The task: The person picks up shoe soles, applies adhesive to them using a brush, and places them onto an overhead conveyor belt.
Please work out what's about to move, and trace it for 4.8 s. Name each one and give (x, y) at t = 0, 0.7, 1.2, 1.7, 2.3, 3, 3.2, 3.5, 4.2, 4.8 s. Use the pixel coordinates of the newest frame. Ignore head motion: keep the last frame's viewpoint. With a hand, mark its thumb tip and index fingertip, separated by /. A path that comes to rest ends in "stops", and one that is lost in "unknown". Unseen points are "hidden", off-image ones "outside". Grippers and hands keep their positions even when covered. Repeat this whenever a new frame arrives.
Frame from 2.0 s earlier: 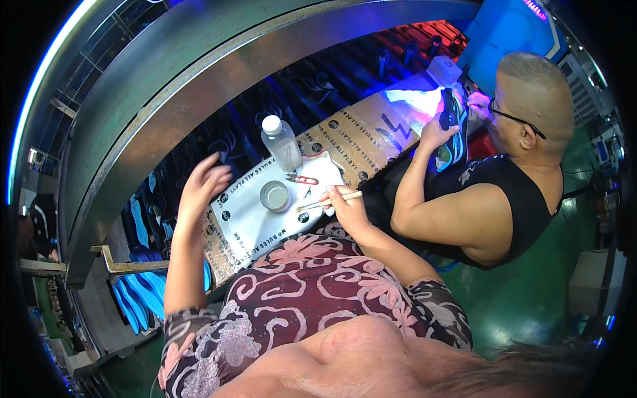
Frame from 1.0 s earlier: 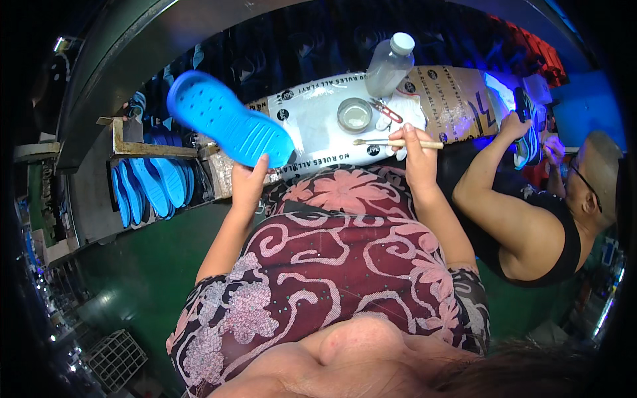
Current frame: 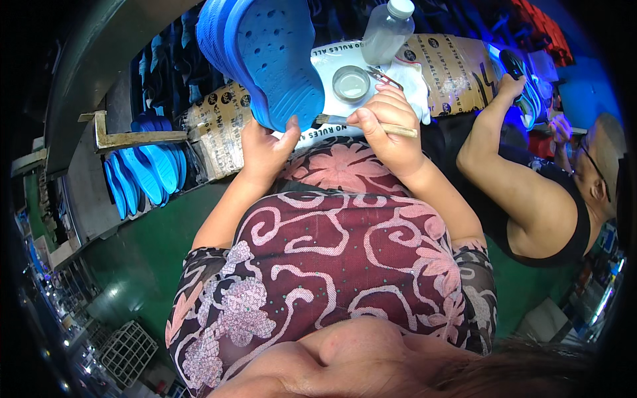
wooden-handled glue brush: (365, 125) (363, 127) (368, 127) (372, 123) (372, 125) (369, 132) (383, 135) (404, 126) (404, 123) (382, 108)
blue shoe sole stack: (267, 60) (258, 62) (261, 63) (268, 63) (270, 64) (247, 64) (240, 63) (236, 14) hidden hidden
left hand: (295, 120)/(284, 105) (296, 114)/(288, 99) (295, 113)/(287, 98) (297, 111)/(291, 98) (296, 113)/(292, 100) (297, 112)/(291, 100) (294, 107)/(287, 95) (275, 88)/(250, 51) unknown
right hand: (360, 111)/(361, 121) (353, 117)/(357, 125) (358, 112)/(359, 123) (368, 108)/(366, 119) (365, 116)/(369, 122) (359, 125)/(363, 129) (379, 122)/(376, 130) (414, 110)/(397, 121) (416, 109)/(398, 119) (399, 89)/(383, 103)

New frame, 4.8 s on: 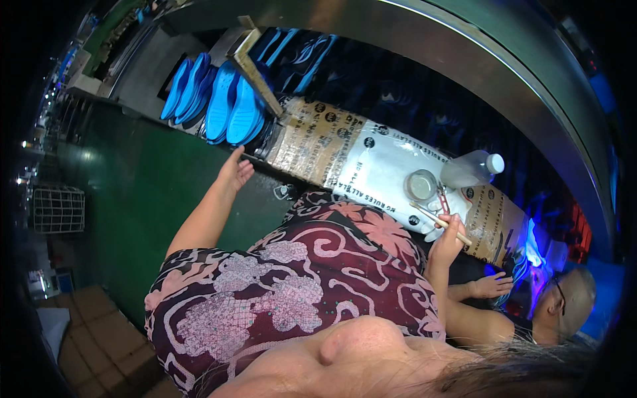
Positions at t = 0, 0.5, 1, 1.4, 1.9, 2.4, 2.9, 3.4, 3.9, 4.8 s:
wooden-handled glue brush: (440, 222) (436, 220) (435, 223) (456, 232) (444, 204) (455, 213) (448, 210) (454, 216) (426, 216) (424, 216)
blue shoe sole stack: (244, 107) (232, 121) (329, 183) (346, 155) (347, 156) (348, 155) (375, 147) (387, 123) (393, 128) (396, 141)
left hand: (244, 145)/(246, 154) (226, 136)/(228, 138) (327, 159)/(334, 145) (314, 180)/(315, 170) (312, 167)/(310, 163) (318, 164)/(319, 159) (358, 183)/(358, 163) (380, 170)/(378, 149) (389, 179)/(388, 154) (387, 185)/(389, 164)
right hand: (457, 218)/(442, 219) (446, 212)/(432, 213) (446, 214)/(431, 216) (465, 225)/(453, 223) (440, 196)/(442, 199) (466, 207)/(453, 205) (456, 203)/(445, 203) (468, 210)/(453, 208) (426, 208)/(423, 213) (424, 207)/(420, 212)

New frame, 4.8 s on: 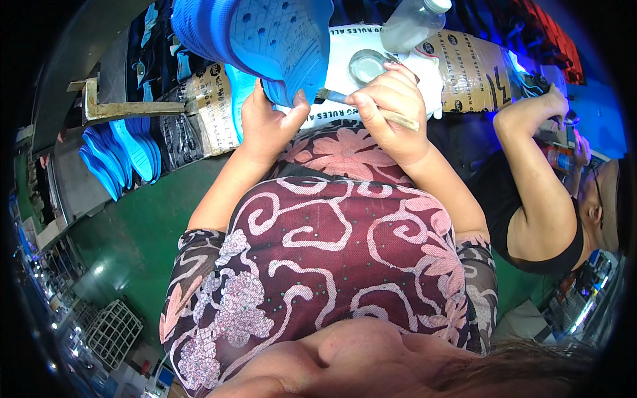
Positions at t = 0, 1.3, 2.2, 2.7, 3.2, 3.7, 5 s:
wooden-handled glue brush: (367, 107) (401, 107) (428, 115) (408, 101) (394, 102) (399, 103) (409, 93)
blue shoe sole stack: hidden hidden hidden (131, 142) (137, 133) (184, 170) (196, 79)
right hand: (360, 97)/(361, 104) (402, 91)/(394, 101) (439, 104)/(423, 110) (415, 88)/(398, 94) (399, 88)/(383, 95) (410, 86)/(395, 97) (424, 74)/(404, 84)

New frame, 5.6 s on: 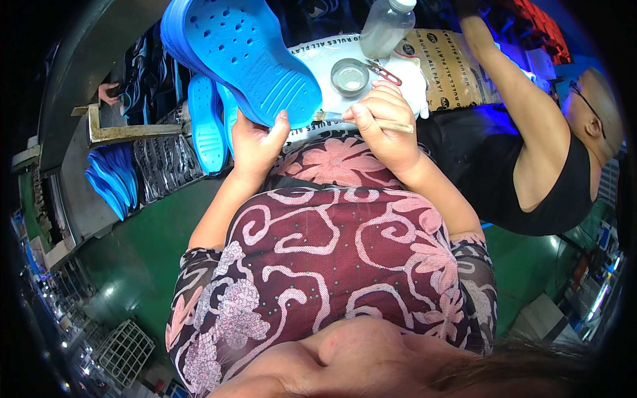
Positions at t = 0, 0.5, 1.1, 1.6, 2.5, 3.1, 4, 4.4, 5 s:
wooden-handled glue brush: (363, 120) (362, 117) (367, 121) (361, 119) (421, 118) (400, 112) (387, 109) (382, 99) (358, 111)
blue shoe sole stack: (247, 60) (245, 63) (242, 64) (240, 65) outside hidden hidden hidden hidden
blue shoe sole stack: (230, 114) (230, 114) (230, 114) (230, 114) (230, 114) (230, 114) (235, 108) (210, 66) (238, 50)
left hand: (284, 112)/(267, 92) (284, 114)/(269, 96) (285, 113)/(270, 93) (286, 113)/(273, 97) (364, 39)/(382, 4) (263, 1)/outside (224, 127)/(231, 120) (261, 107)/(245, 86) (282, 107)/(263, 81)
right hand: (358, 106)/(357, 117) (352, 107)/(356, 115) (358, 108)/(357, 116) (353, 109)/(354, 118) (416, 100)/(399, 109) (410, 98)/(392, 105) (398, 90)/(380, 105) (393, 78)/(374, 93) (352, 97)/(353, 109)

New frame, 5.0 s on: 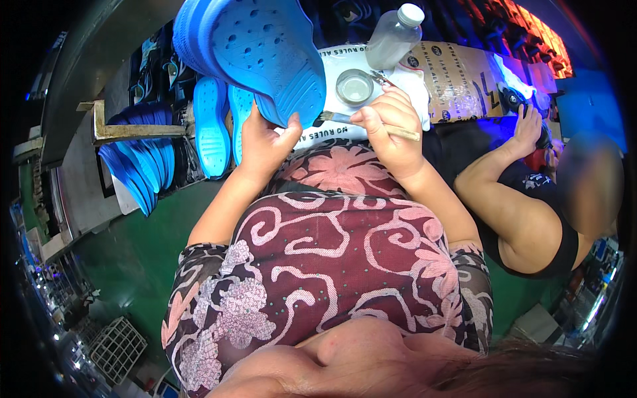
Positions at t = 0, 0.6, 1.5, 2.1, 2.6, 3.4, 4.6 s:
wooden-handled glue brush: (369, 123) (367, 130) (365, 130) (381, 125) (408, 130) (403, 126) (380, 91)
blue shoe sole stack: (259, 58) (264, 62) (249, 65) (274, 60) (324, 41) hidden hidden
left hand: (296, 116)/(280, 89) (299, 119)/(285, 92) (301, 118)/(293, 98) (302, 113)/(284, 88) (304, 118)/(321, 54) (245, 75)/(245, 63) (197, 148)/(197, 149)
right hand: (364, 110)/(364, 122) (358, 120)/(362, 127) (360, 121)/(359, 128) (379, 113)/(374, 121) (416, 116)/(400, 125) (409, 112)/(394, 119) (369, 83)/(371, 87)

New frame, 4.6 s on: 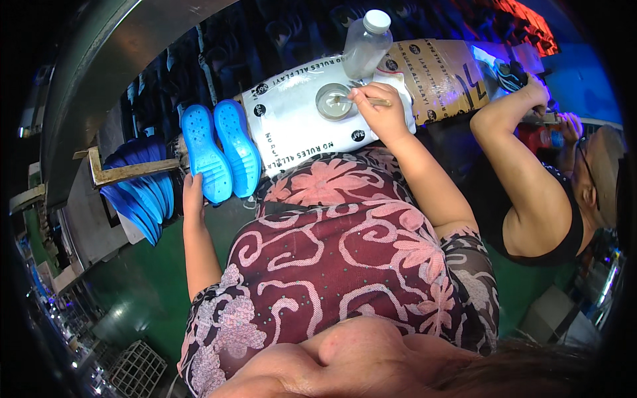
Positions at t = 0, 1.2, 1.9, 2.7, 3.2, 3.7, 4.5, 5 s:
wooden-handled glue brush: (365, 100) (346, 139) (343, 137) (344, 146) (352, 145) (362, 134) (392, 135) (385, 132)
blue shoe sole stack: (206, 153) (225, 106) (225, 111) (232, 115) (232, 120) (238, 120) hidden hidden
left hand: (198, 172)/(198, 172) (276, 140)/(266, 125) (277, 140)/(267, 125) (282, 142)/(276, 131) (282, 140)/(274, 129) (281, 140)/(274, 130) outside (247, 79)/(248, 61)
right hand: (354, 94)/(356, 97) (342, 128)/(338, 136) (337, 126)/(339, 134) (334, 139)/(342, 143) (341, 135)/(344, 143) (360, 120)/(356, 130) (395, 119)/(381, 129) (388, 114)/(373, 123)

